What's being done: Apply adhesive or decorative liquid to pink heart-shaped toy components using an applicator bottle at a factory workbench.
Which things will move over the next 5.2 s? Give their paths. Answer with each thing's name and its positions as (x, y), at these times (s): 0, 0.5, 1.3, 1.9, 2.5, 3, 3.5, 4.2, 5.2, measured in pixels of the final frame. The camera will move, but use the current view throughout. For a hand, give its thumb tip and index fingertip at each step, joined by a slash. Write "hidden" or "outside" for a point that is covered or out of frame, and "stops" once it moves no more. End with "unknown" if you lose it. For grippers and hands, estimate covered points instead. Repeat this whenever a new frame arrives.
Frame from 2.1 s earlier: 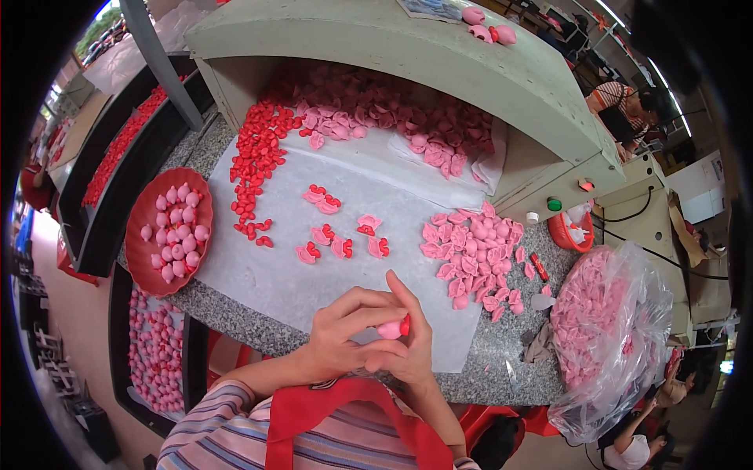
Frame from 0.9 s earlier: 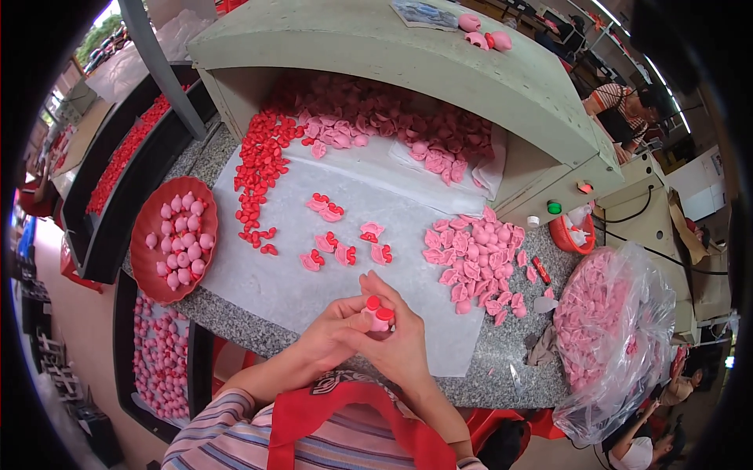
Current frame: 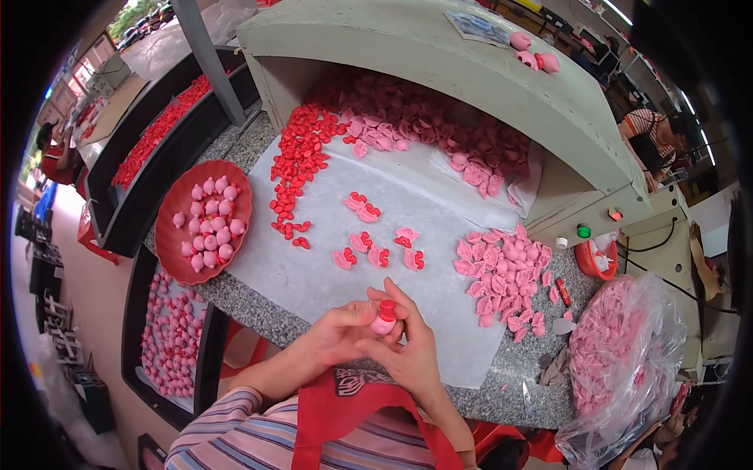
assembled pink toy with red feet: (384, 318) (375, 317) (355, 280) (342, 255) hidden hidden hidden hidden hidden
grey wiping cloth: (555, 369) (555, 369) (436, 325) (463, 323) (558, 362) stops
translucent applicator bottle: (564, 327) (564, 327) (564, 327) (564, 327) (564, 327) (564, 327) (565, 329) (473, 391) (465, 387)
pink toy half with red feet: (413, 258) (413, 258) (413, 258) (413, 258) (419, 261) (445, 312) (449, 304) (437, 315) (441, 321)
left hand: (365, 306)/(399, 314) (359, 289)/(398, 317) (423, 330)/(445, 335) (329, 250)/(343, 250) (316, 245)/(313, 220) (430, 303)/(438, 288) (431, 295)/(446, 280) (415, 304)/(445, 292) (419, 310)/(445, 299)
right hand: (364, 342)/(389, 281) (415, 333)/(424, 299) (439, 357)/(446, 351) (477, 346)/(483, 347) (412, 273)/(425, 235) (468, 328)/(503, 306) (558, 322)/(561, 325) (457, 397)/(483, 374) (451, 383)/(469, 364)

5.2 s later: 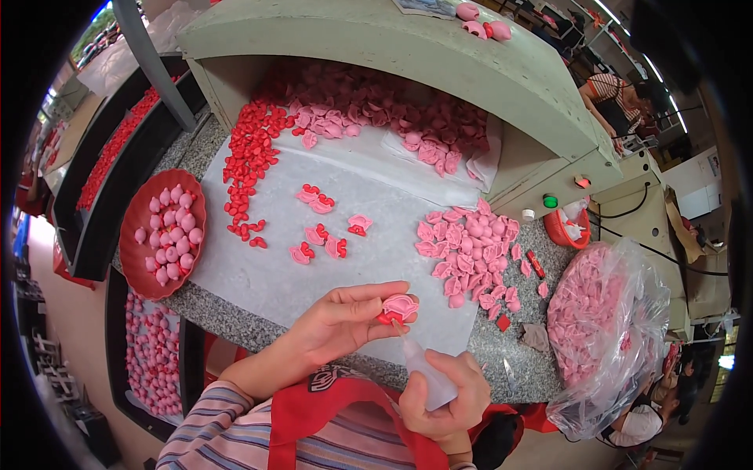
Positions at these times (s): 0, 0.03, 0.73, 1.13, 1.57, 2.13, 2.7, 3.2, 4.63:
translucent applicator bottle: (429, 377) (429, 377) (433, 379) (430, 378) (433, 377) (446, 371) (451, 370) (451, 372) (440, 377)
right hand: (419, 372)/(434, 351) (417, 371)/(434, 350) (417, 371)/(436, 353) (415, 371)/(433, 352) (416, 369)/(436, 351) (427, 364)/(449, 347) (430, 363)/(453, 346) (431, 364)/(453, 347) (427, 374)/(443, 354)

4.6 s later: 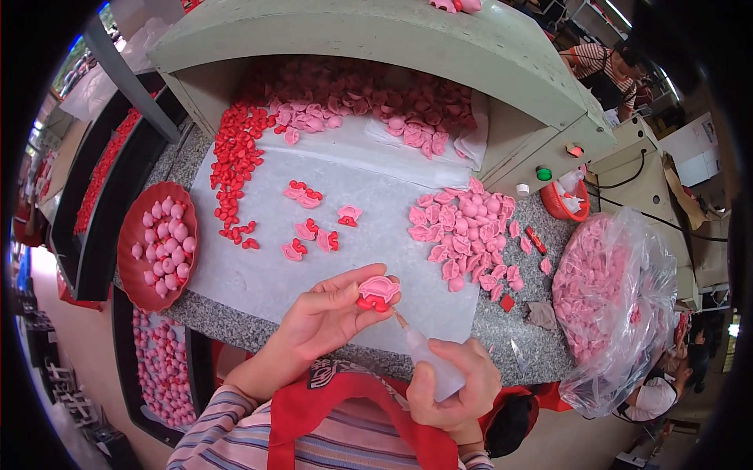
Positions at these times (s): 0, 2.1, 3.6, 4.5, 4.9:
translucent applicator bottle: (435, 367) (423, 372) (538, 272) stops
right hand: (425, 364)/(440, 342) (412, 366)/(428, 347) (531, 271)/(540, 266) (416, 313)/(420, 305) (420, 316)/(420, 305)

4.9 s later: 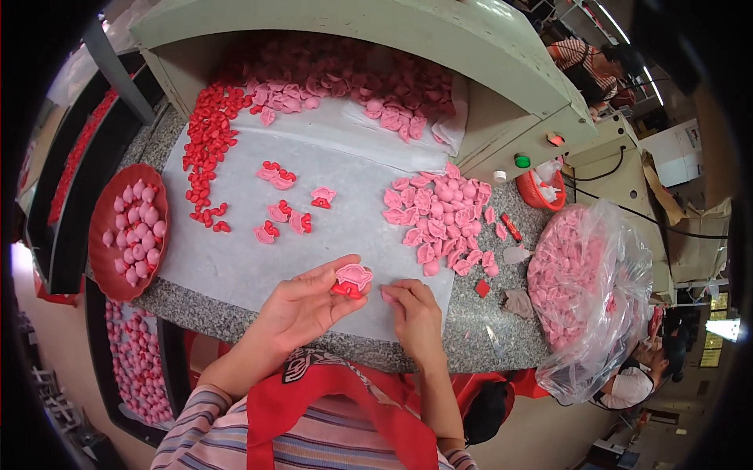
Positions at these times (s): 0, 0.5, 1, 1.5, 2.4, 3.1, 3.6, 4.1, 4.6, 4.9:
pink toy half with red feet: (352, 280) (358, 279) (367, 295) (374, 297) (379, 308) (374, 313) (371, 316) (370, 316) (363, 302) (364, 306)
pink toy shell half: (388, 295) (409, 287) (376, 302) (383, 303) (387, 310) (382, 316) (379, 319) (377, 320) (369, 307) (369, 311)
left hand: (325, 268)/(354, 257) (333, 269)/(359, 257) (349, 294)/(366, 272) (359, 303)/(375, 280) (378, 332)/(384, 287) (377, 332)/(381, 298) (374, 334)/(379, 302) (374, 336)/(377, 304) (354, 315)/(366, 283) (353, 317)/(369, 289)
right hand: (395, 301)/(395, 289) (402, 301)/(410, 281) (374, 315)/(387, 293) (380, 313)/(393, 296) (387, 320)/(395, 310) (383, 318)/(392, 318) (380, 321)/(389, 321) (381, 323)/(387, 325) (380, 319)/(397, 300) (381, 319)/(389, 299)

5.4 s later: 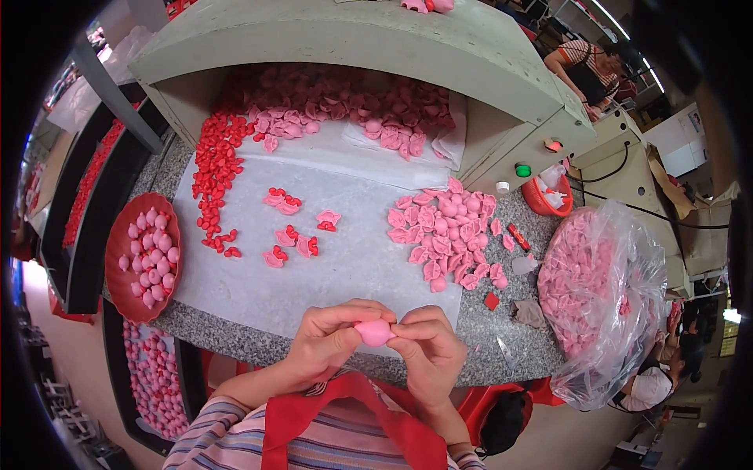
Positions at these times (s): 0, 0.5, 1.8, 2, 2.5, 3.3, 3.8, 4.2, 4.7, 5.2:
pink toy half with red feet: (371, 329) (376, 322) (379, 314) (376, 320) (373, 323) (381, 335) (379, 345) (398, 298) (385, 332) (386, 342)
pink toy shell half: (375, 334) (378, 328) (371, 319) (367, 324) (364, 325) (373, 329) (374, 340) (397, 290) (381, 324) hidden
left hand: (355, 336)/(376, 315) (355, 330)/(369, 311) (363, 323)/(383, 297) (364, 331)/(380, 303) (362, 335)/(376, 314) (359, 313)/(387, 312) (362, 329)/(384, 329) (379, 317)/(384, 286) (385, 344)/(391, 308) (390, 360)/(393, 328)
right hand: (387, 340)/(395, 328) (388, 336)/(397, 327) (369, 333)/(399, 312) (370, 336)/(394, 318) (366, 338)/(387, 321) (383, 338)/(366, 307) (377, 348)/(367, 324) (397, 311)/(402, 283) (355, 369)/(409, 257) (341, 360)/(356, 299)

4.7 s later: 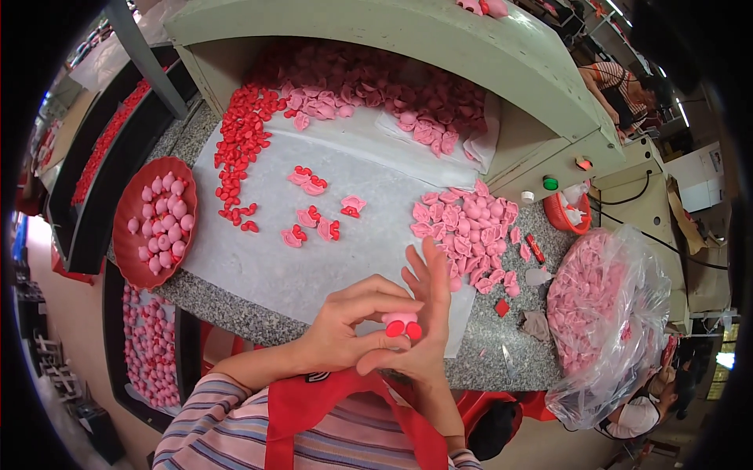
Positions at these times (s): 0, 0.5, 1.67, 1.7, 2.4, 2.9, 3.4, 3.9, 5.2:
pink toy half with red feet: (402, 325) (402, 336) (406, 345) (405, 345) (406, 341) (407, 340) (404, 332) (395, 314) (391, 307)
left hand: (401, 338)/(412, 302) (403, 354)/(411, 322) (403, 356)/(414, 334) (403, 356)/(414, 334) (405, 352)/(413, 331) (403, 349)/(415, 328) (392, 338)/(412, 320) (388, 319)/(409, 299) (381, 319)/(403, 295)
right hand: (370, 360)/(437, 253) (355, 349)/(378, 289) (361, 356)/(381, 307) (361, 356)/(381, 307) (360, 358)/(381, 302) (363, 349)/(382, 300) (357, 337)/(381, 291) (362, 330)/(396, 278) (392, 328)/(413, 317)

